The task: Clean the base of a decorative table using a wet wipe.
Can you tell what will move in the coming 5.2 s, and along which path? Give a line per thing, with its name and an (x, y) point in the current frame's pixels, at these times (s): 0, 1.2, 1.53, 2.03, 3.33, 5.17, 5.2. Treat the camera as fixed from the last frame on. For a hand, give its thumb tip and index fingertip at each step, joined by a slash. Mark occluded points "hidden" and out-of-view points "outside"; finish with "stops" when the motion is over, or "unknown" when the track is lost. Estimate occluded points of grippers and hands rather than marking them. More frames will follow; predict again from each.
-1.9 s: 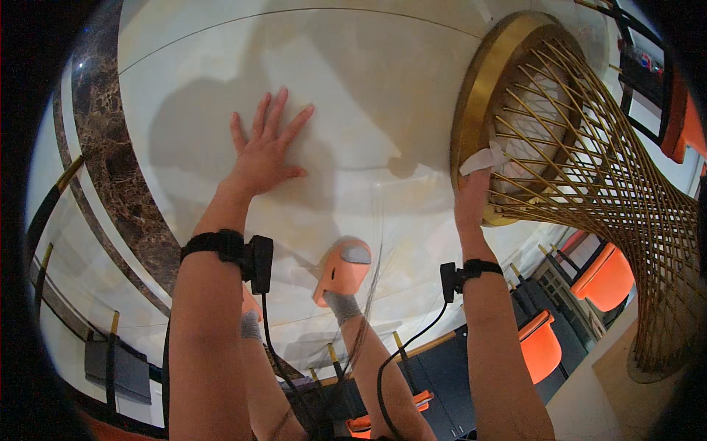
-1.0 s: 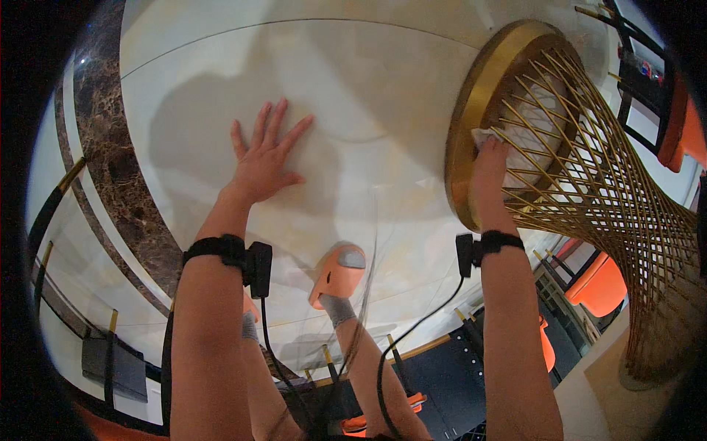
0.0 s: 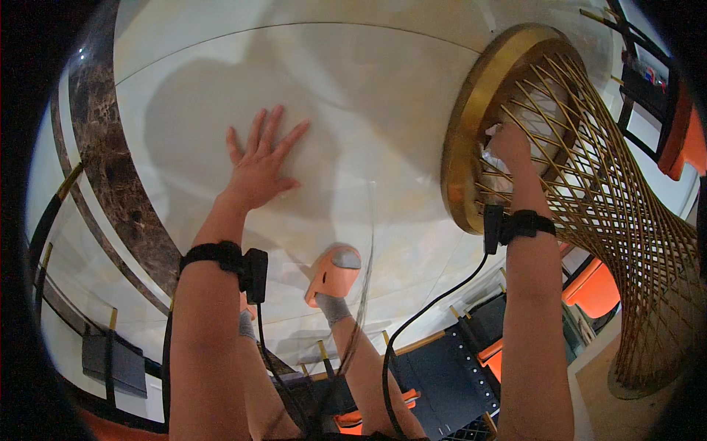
white wet wipe: (492, 133) (485, 140) (491, 138) (526, 97) (501, 114) (492, 121) (502, 99)
right hand: (493, 133)/(496, 133) (471, 156)/(486, 139) (478, 156)/(488, 147) (523, 112)/(530, 94) (506, 118)/(504, 113) (487, 141)/(487, 126) (494, 122)/(494, 104)

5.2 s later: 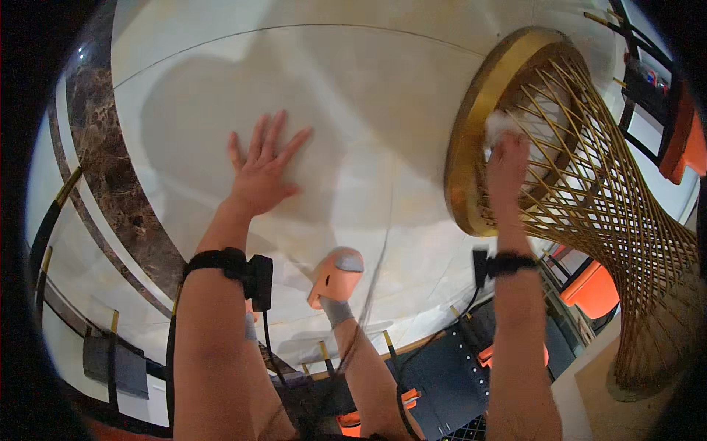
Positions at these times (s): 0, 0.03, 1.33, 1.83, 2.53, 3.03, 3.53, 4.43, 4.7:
white wet wipe: (499, 127) (510, 104) (336, 326) outside (476, 408) (466, 406) (484, 396) (545, 349) (524, 392)
round white table with gold wire pedestal: (588, 201) (588, 201) (588, 201) (588, 201) (611, 231) (585, 190) (594, 184) (612, 234) (617, 233)
left hand: (290, 191)/(303, 130) (293, 191)/(305, 129) (269, 374)/(253, 327) unknown
right hand: (494, 147)/(494, 131) (501, 127)/(502, 110) (347, 335)/(334, 314) outside/(440, 435) (482, 412)/(493, 393) (474, 404)/(482, 392) (489, 395)/(498, 383) (552, 348)/(558, 336) (529, 391)/(534, 381)

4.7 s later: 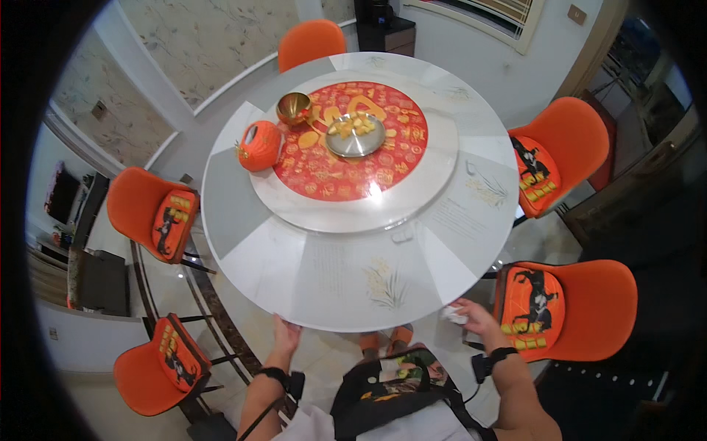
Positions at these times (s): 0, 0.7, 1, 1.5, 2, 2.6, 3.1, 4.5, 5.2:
white wet wipe: (453, 314) (485, 296) (518, 273) (440, 249) (208, 331) (251, 286) hidden (340, 233) (347, 235)
round white table with gold wire pedestal: (359, 190) (374, 193) (367, 202) (374, 196) stops
left hand: (279, 308)/(292, 304) (331, 330)/(338, 321) (365, 343)/(375, 340) (266, 396)/(273, 392) (215, 364)/(224, 362) (214, 315)/(221, 319) (248, 290)/(250, 288) unknown
right hand: (457, 309)/(451, 297) (485, 293)/(478, 286) (518, 271)/(511, 266) (433, 244)/(429, 231) (204, 324)/(204, 320) (251, 282)/(255, 277) (302, 280)/(307, 275) (336, 237)/(342, 238) (344, 234)/(351, 236)

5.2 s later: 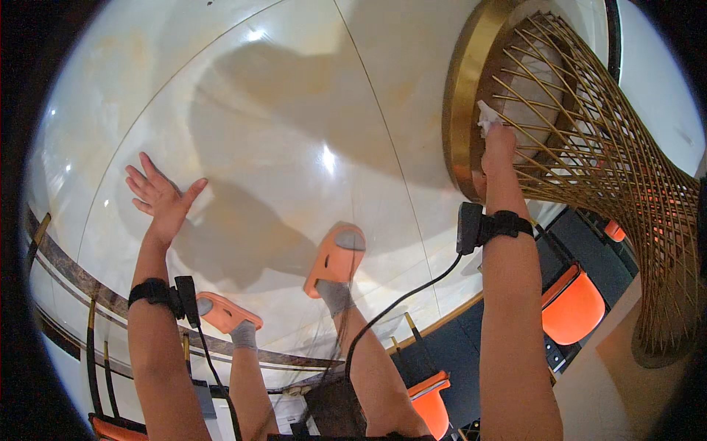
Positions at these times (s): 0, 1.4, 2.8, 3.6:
white wet wipe: (487, 117) (472, 169) (489, 33) (476, 23)
right hand: (490, 117)/(489, 120) (465, 169)/(471, 161) (472, 50)/(471, 29) (470, 38)/(463, 25)

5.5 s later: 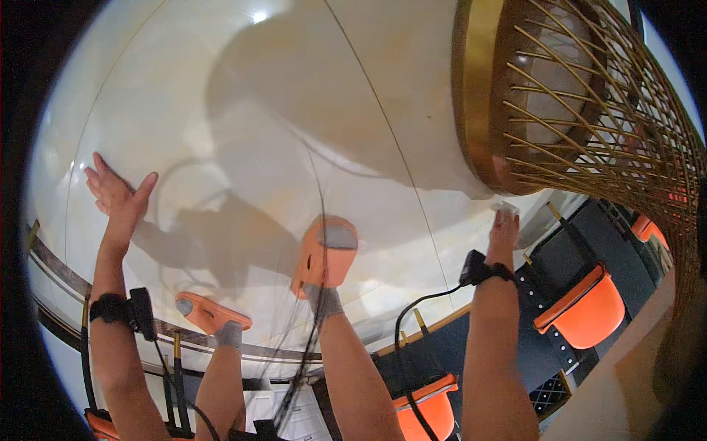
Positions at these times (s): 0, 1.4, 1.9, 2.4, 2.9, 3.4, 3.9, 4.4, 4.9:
white wet wipe: (506, 209) (504, 174) (468, 60) (492, 35) (471, 172) outside hidden hidden hidden
left hand: (148, 172)/(95, 153) (233, 142)/(234, 85) (204, 129)/(217, 85) (195, 117)/(211, 74) (176, 252)/(187, 219) unknown
right hand: (500, 214)/(507, 205) (490, 175)/(497, 169) (461, 77)/(471, 42) (491, 49)/(493, 19) (464, 175)/(475, 160) unknown

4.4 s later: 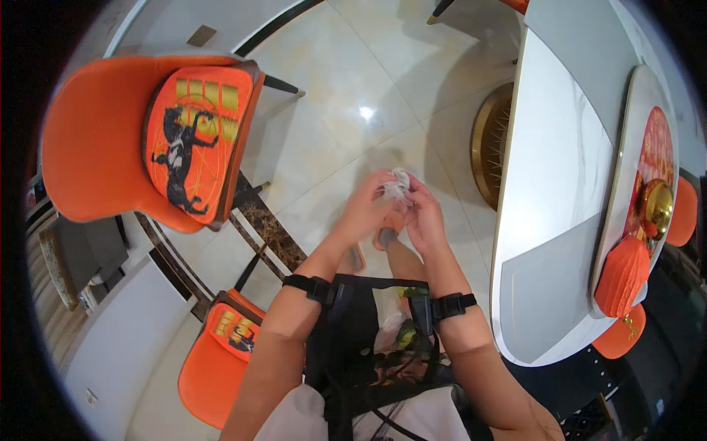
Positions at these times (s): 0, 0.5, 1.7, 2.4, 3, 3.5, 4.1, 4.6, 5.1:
white wet wipe: (397, 190) (399, 123) (500, 140) (498, 138) (497, 136) (494, 134) (491, 132) (497, 135) (510, 119)
left hand: (393, 197)/(396, 176) (392, 121)/(397, 116) (492, 139)/(502, 138) (494, 137)/(508, 137) (488, 144)/(495, 143) (501, 147)/(509, 145) (483, 129)/(490, 130) (492, 130)/(503, 131) (503, 117)/(515, 120)
right hand: (407, 191)/(407, 173) (396, 127)/(404, 119) (476, 156)/(496, 161) (469, 147)/(497, 155) (466, 149)/(494, 156) stops

